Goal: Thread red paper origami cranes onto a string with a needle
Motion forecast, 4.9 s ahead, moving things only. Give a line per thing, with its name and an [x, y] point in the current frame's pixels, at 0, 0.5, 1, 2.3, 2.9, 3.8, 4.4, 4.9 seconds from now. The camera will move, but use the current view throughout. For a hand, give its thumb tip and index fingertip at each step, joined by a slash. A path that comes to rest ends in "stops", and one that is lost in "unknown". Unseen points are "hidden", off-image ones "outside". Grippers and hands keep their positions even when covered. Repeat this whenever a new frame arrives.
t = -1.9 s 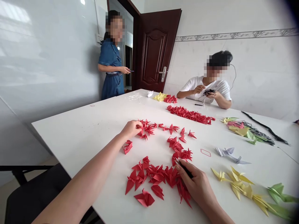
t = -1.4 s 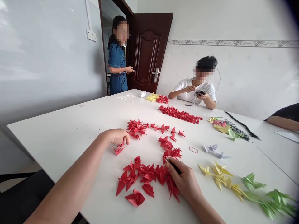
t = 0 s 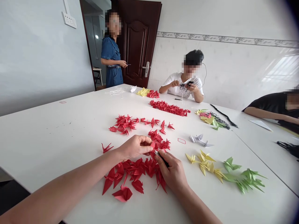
red paper crane: [152, 147] [152, 144] [152, 145] [122, 121] hidden hidden hidden hidden
red paper crane: [107, 149] [107, 149] [107, 149] [107, 149] [100, 152] [102, 158] hidden hidden
left hand: [155, 149]/[155, 148] [154, 151]/[152, 149] [153, 152]/[152, 149] [121, 123]/[123, 120] [107, 147]/[114, 142] [109, 145]/[107, 143] [152, 144]/[152, 139] [156, 143]/[155, 131]
right hand: [157, 156]/[155, 159] [158, 155]/[155, 159] [158, 155]/[153, 157] [157, 157]/[156, 154] [157, 155]/[155, 154] [158, 153]/[156, 159] [159, 153]/[158, 160] [159, 153]/[156, 153]

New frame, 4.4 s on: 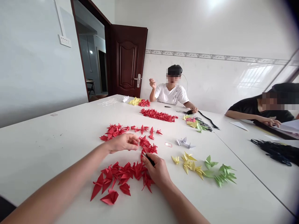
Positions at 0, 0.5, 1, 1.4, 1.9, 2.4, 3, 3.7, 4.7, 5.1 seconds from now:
red paper crane: [143, 141] [138, 144] [141, 151] [141, 153] [140, 153] [121, 132] hidden hidden hidden hidden
red paper crane: hidden hidden hidden hidden hidden [121, 144] [121, 144] [134, 151] [136, 139] hidden
left hand: [138, 149]/[139, 145] [142, 148]/[142, 138] [141, 155]/[149, 145] [141, 156]/[150, 146] [141, 156]/[150, 146] [122, 135]/[124, 130] [118, 133]/[124, 132] [130, 150]/[134, 152] [138, 140]/[141, 139] [137, 140]/[140, 141]
right hand: [144, 157]/[144, 163] [145, 157]/[143, 158] [145, 157]/[143, 163] [145, 156]/[144, 164] [144, 157]/[142, 160] [144, 157]/[143, 161] [144, 159]/[143, 160] [144, 158]/[144, 163] [144, 158]/[144, 165] [144, 159]/[145, 166]

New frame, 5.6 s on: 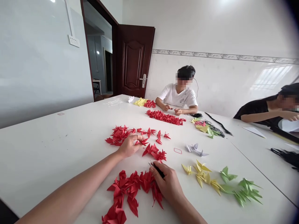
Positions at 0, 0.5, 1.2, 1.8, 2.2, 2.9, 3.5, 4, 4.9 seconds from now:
black thread snips: [158, 170] [160, 170] [166, 168] [163, 168] [163, 167] [163, 164] [159, 164] stops
red paper crane: [143, 142] [147, 152] [153, 163] [155, 156] [156, 157] [157, 157] [129, 135] hidden hidden
red paper crane: hidden hidden hidden hidden hidden hidden [138, 148] [138, 147] [146, 149]
left hand: [141, 144]/[145, 140] [149, 155]/[152, 155] [152, 164]/[158, 163] [154, 155]/[158, 154] [154, 158]/[160, 155] [154, 161]/[159, 155] [132, 136]/[135, 133] [138, 147]/[141, 149] [143, 152]/[151, 146]
right hand: [153, 167]/[152, 173] [155, 166]/[152, 167] [159, 165]/[159, 165] [159, 164]/[156, 165] [159, 160]/[155, 164] [160, 159]/[160, 173] [157, 161]/[155, 170] [156, 162]/[153, 170] [155, 163]/[152, 168]

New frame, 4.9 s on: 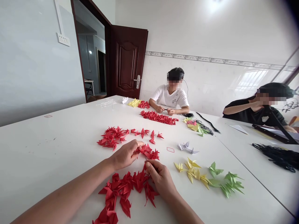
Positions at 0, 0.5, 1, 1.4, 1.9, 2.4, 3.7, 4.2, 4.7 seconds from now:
black thread snips: [149, 164] [149, 165] [148, 164] [149, 164] [150, 165] [151, 165] [150, 168] [157, 166] [160, 160]
red paper crane: [138, 150] [128, 140] hidden hidden hidden hidden hidden hidden hidden
red paper crane: [136, 151] [136, 151] [136, 151] [138, 153] [140, 154] [144, 158] [141, 150] hidden hidden
left hand: [136, 152]/[144, 146] [128, 141]/[133, 136] [130, 143]/[133, 144] [137, 154]/[145, 156] [142, 149]/[142, 143] [144, 152]/[145, 148] [139, 152]/[143, 149] [140, 155]/[146, 154] [140, 154]/[144, 156]
right hand: [147, 163]/[145, 169] [147, 163]/[143, 166] [146, 163]/[143, 167] [146, 164]/[142, 167] [146, 163]/[143, 166] [145, 164]/[142, 166] [144, 166]/[142, 170] [148, 162]/[149, 165] [154, 159]/[155, 167]

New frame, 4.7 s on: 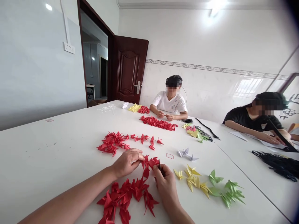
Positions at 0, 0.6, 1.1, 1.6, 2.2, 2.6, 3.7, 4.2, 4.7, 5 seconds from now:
black thread snips: [159, 166] [155, 172] [154, 172] [154, 173] [155, 173] [154, 174] [154, 175] [155, 170] stops
red paper crane: [146, 162] [146, 161] [146, 161] [133, 148] hidden hidden hidden hidden hidden hidden
red paper crane: hidden [135, 171] [135, 171] [135, 171] [135, 171] [140, 163] [125, 146] hidden hidden hidden
red paper crane: hidden hidden hidden [146, 162] [146, 162] [146, 162] [146, 162] [146, 162] [146, 161] [145, 156]
left hand: [140, 160]/[144, 162] [140, 160]/[144, 161] [140, 162]/[145, 163] [131, 150]/[136, 145] [131, 159]/[139, 160] [136, 161]/[139, 162] [124, 142]/[127, 138] [131, 149]/[137, 148] [144, 159]/[149, 159] [141, 155]/[145, 153]
right hand: [154, 166]/[154, 173] [148, 168]/[146, 174] [147, 168]/[147, 177] [147, 169]/[148, 179] [147, 170]/[148, 178] [146, 170]/[150, 180] [146, 170]/[147, 175] [149, 168]/[148, 173] [150, 166]/[150, 174] [149, 168]/[150, 177]

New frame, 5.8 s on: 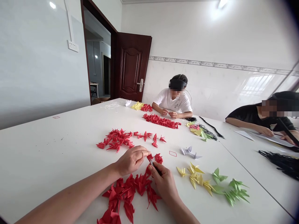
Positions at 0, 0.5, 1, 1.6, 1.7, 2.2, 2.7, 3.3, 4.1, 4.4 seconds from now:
black thread snips: [157, 169] [157, 168] [158, 169] [157, 168] [157, 168] [160, 166] [168, 175] [170, 174] stops
red paper crane: [149, 157] [150, 158] [151, 159] [144, 150] [137, 143] hidden hidden hidden hidden hidden
left hand: [144, 156]/[152, 155] [145, 158]/[152, 157] [145, 158]/[152, 157] [138, 148]/[144, 147] [133, 141]/[138, 142] [136, 148]/[139, 150] [148, 154]/[151, 149] [153, 163]/[155, 154] [112, 181]/[121, 164] [85, 171]/[95, 156]
right hand: [150, 166]/[153, 175] [150, 166]/[153, 175] [151, 166]/[153, 175] [150, 165]/[150, 170] [150, 164]/[150, 169] [156, 161]/[155, 169] [170, 156]/[165, 163] [171, 156]/[167, 162] [169, 159]/[168, 167] [169, 159]/[167, 167]

